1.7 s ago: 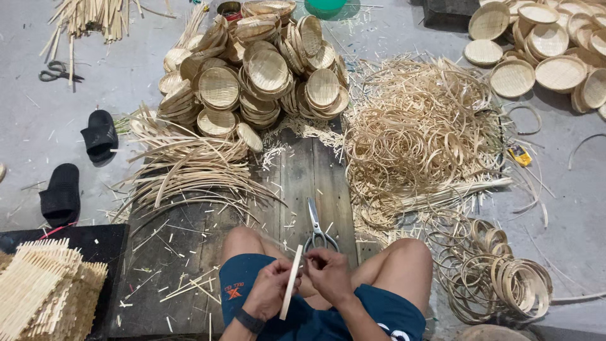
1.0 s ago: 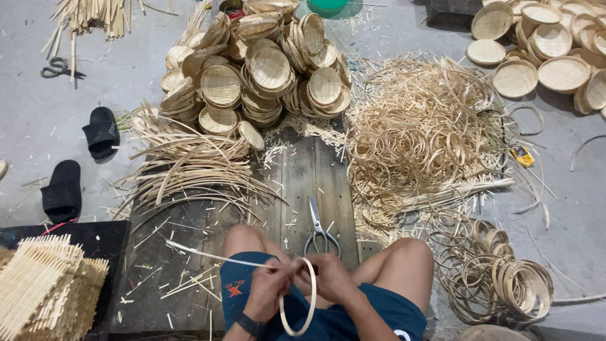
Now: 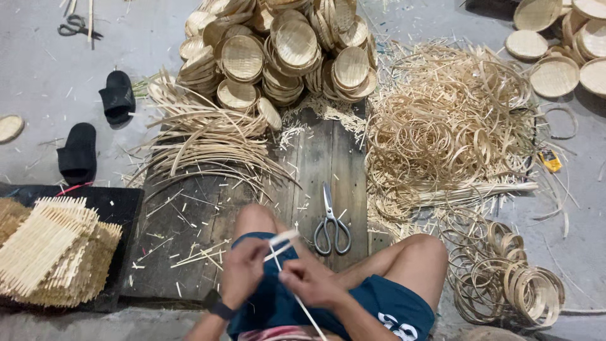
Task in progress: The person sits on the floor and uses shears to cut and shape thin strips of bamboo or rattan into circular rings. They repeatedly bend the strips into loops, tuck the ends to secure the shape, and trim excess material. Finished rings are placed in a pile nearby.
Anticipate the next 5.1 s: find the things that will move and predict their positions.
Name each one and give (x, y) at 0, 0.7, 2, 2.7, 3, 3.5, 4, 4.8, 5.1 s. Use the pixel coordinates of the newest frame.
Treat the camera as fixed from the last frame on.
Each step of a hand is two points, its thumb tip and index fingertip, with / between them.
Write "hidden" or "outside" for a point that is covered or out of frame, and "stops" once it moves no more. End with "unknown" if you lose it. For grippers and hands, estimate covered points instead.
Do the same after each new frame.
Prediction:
bamboo ring: (279, 242) (280, 215) (282, 232) (306, 259) (310, 259) (299, 238) (302, 244) hidden hidden
metal shears: (330, 219) (333, 237) (334, 265) (321, 235) stops
thin bamboo binding strip: (301, 305) (357, 175) (327, 179) (327, 179) (327, 179) (327, 179) (327, 179) (327, 179) (317, 182)
left hand: (262, 246)/(263, 241) (263, 230)/(268, 227) (272, 235)/(276, 234) (284, 238)/(281, 250) (289, 233)/(283, 248) (273, 232)/(273, 248) (277, 234)/(277, 250) (252, 233)/(252, 231) (268, 228)/(265, 232)
right hand: (285, 279)/(297, 286) (332, 264)/(346, 248) (332, 287)/(348, 282) (329, 233)/(322, 246) (331, 231)/(326, 245) (336, 248)/(321, 252) (336, 256)/(325, 264) (336, 228)/(337, 222) (323, 219)/(319, 207)

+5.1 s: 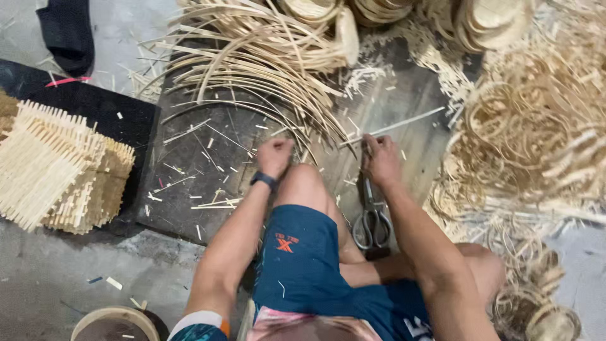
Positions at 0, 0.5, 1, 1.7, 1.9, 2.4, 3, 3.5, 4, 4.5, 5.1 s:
thin bamboo binding strip: (393, 127) (344, 172) hidden hidden hidden (427, 279) hidden hidden (380, 302) (344, 324) (329, 332)
flat bamboo strip: hidden hidden (311, 124) (345, 107) (404, 131) (345, 186) (327, 265) (316, 234) (318, 227) (311, 235) (308, 241)
curved bamboo strip: hidden hidden hidden (285, 135) (336, 156) (337, 186) stops
curved bamboo strip: hidden hidden hidden (295, 132) (358, 168) (345, 182) stops
left hand: (291, 141)/(285, 142) (303, 152)/(305, 147) (283, 192)/(281, 184) (290, 175)/(289, 171) (288, 166)/(285, 159) (258, 152)/(259, 108) (251, 203)/(262, 215) (275, 196)/(264, 208) (281, 205)/(287, 208) (311, 212)/(303, 218) (310, 215)/(305, 224)
right hand: (365, 155)/(365, 137) (341, 177)/(346, 166) (304, 142)/(322, 127) (359, 147)/(367, 149) (425, 166)/(427, 171) (416, 217)/(416, 217) (415, 232)/(407, 246) (368, 182)/(363, 191) (346, 200)/(348, 187) (338, 231)/(315, 229) (339, 235)/(312, 233)

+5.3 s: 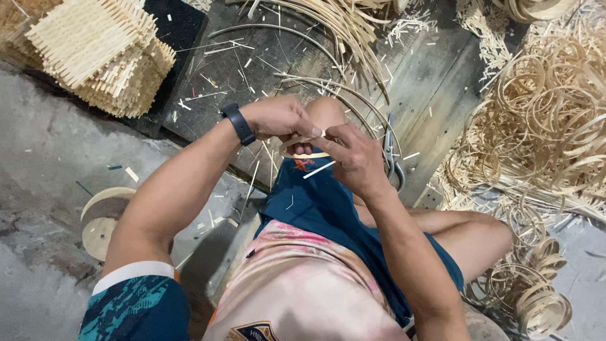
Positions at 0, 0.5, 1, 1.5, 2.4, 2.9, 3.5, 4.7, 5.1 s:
thin bamboo binding strip: (320, 169) (330, 163) (341, 157) (343, 149) (339, 155) (366, 125) (293, 111) (378, 172) (373, 172)
flat bamboo strip: (308, 154) (316, 152) (316, 152) (348, 136) (347, 147) (357, 143) (357, 153) (359, 141) (414, 214)
left hand: (317, 132)/(311, 145) (316, 141)/(313, 146) (315, 145)/(314, 155) (328, 151)/(333, 159) (334, 161)/(339, 163) (336, 149)/(338, 162) (340, 162)/(344, 162) (372, 174)/(377, 173) (396, 215)/(391, 227)
right hand: (340, 154)/(313, 139) (327, 146)/(329, 135) (330, 152)/(330, 138) (352, 161)/(354, 163) (367, 159)/(369, 152) (361, 178)/(355, 181) (347, 175)/(342, 166) (380, 179)/(378, 172) (412, 180)/(397, 181)

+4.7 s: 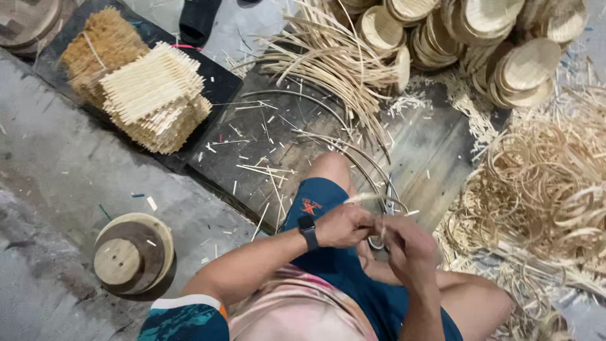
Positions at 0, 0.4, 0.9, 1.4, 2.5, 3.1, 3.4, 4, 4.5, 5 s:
thin bamboo binding strip: (382, 227) (377, 228) (372, 228) (370, 205) (366, 184) (356, 187) (350, 189) (342, 179) (335, 171) (357, 186)
flat bamboo strip: (365, 200) (416, 268) (356, 194) (354, 200) (353, 202) (362, 203) (362, 208) (374, 205) (350, 180) (374, 171)
left hand: (377, 231)/(382, 231) (399, 269)/(395, 282) (359, 222)/(363, 221) (339, 210)/(336, 201) (353, 206)/(356, 204) (359, 193)/(360, 202) (356, 194)/(363, 203) (350, 163)/(354, 164) (354, 171)/(358, 172) (355, 171)/(356, 162)
right hand: (383, 233)/(382, 226) (411, 235)/(399, 236) (367, 231)/(368, 228) (335, 210)/(329, 206) (390, 215)/(395, 213) (396, 220)/(398, 219) (386, 219)/(389, 216) (392, 215)/(396, 205) (372, 203)/(366, 210) (367, 205)/(364, 211)

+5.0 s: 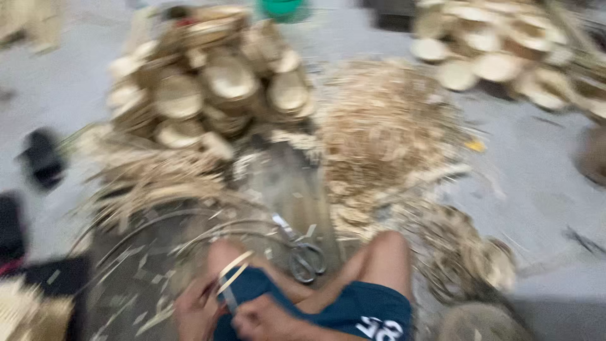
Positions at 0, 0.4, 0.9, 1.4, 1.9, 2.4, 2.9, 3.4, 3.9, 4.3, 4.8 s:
metal shears: (296, 247) (278, 265) (275, 272) (285, 299) (284, 308) (281, 310) (289, 324) (295, 272) (282, 266) stops
thin bamboo binding strip: (229, 296) (224, 265) (220, 234) (284, 233) (293, 250) (286, 253) (268, 251) (251, 250) stops
flat bamboo strip: (234, 271) (166, 289) (179, 282) (226, 260) (237, 268) (237, 271) (226, 291) (245, 302) (266, 326) (273, 327) (271, 304)
left hand: (221, 284)/(218, 277) (165, 301)/(173, 295) (183, 288)/(181, 286) (227, 277)/(228, 267) (239, 285)/(241, 277) (242, 285)/(242, 278) (227, 292)/(227, 289) (213, 292)/(221, 291) (243, 281)/(256, 298) (244, 273)/(255, 301) (254, 276)/(255, 290)
right hand: (248, 302)/(253, 308) (276, 282)/(284, 259) (276, 286)/(283, 274) (280, 309)/(285, 294) (285, 323)/(299, 316) (281, 331)/(298, 321) (282, 325)/(293, 326) (295, 278)/(300, 277) (253, 301)/(247, 290) (255, 299)/(252, 289) (282, 268)/(284, 286)

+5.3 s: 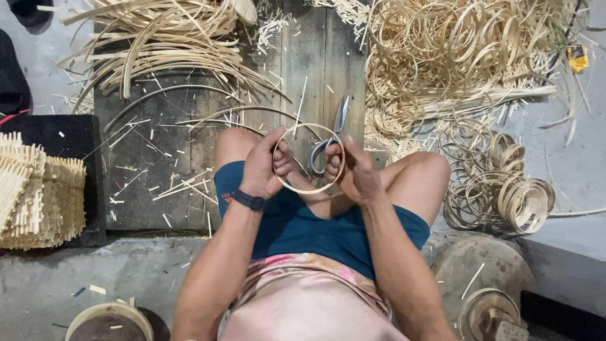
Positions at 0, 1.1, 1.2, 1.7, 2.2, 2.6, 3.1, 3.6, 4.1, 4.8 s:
curved bamboo strip: (240, 126) (240, 126) (240, 126) (249, 121) (246, 156) (273, 199) (258, 201) (241, 205) (223, 216) (219, 207)
left hand: (281, 131)/(280, 149) (270, 159)/(273, 161) (265, 160)/(270, 160) (258, 166)/(266, 164) (153, 138)/(164, 126) (176, 159)/(188, 165) (211, 176)/(210, 190) (210, 174)/(217, 179) (238, 169)/(235, 178) (255, 179)/(257, 184)
right hand: (350, 138)/(331, 154) (388, 130)/(380, 129) (349, 142)/(346, 144) (309, 157)/(311, 157) (352, 157)/(356, 153) (303, 130)/(289, 132) (272, 157)/(282, 165) (257, 147)/(267, 142) (281, 182)/(247, 181) (265, 181)/(258, 173)

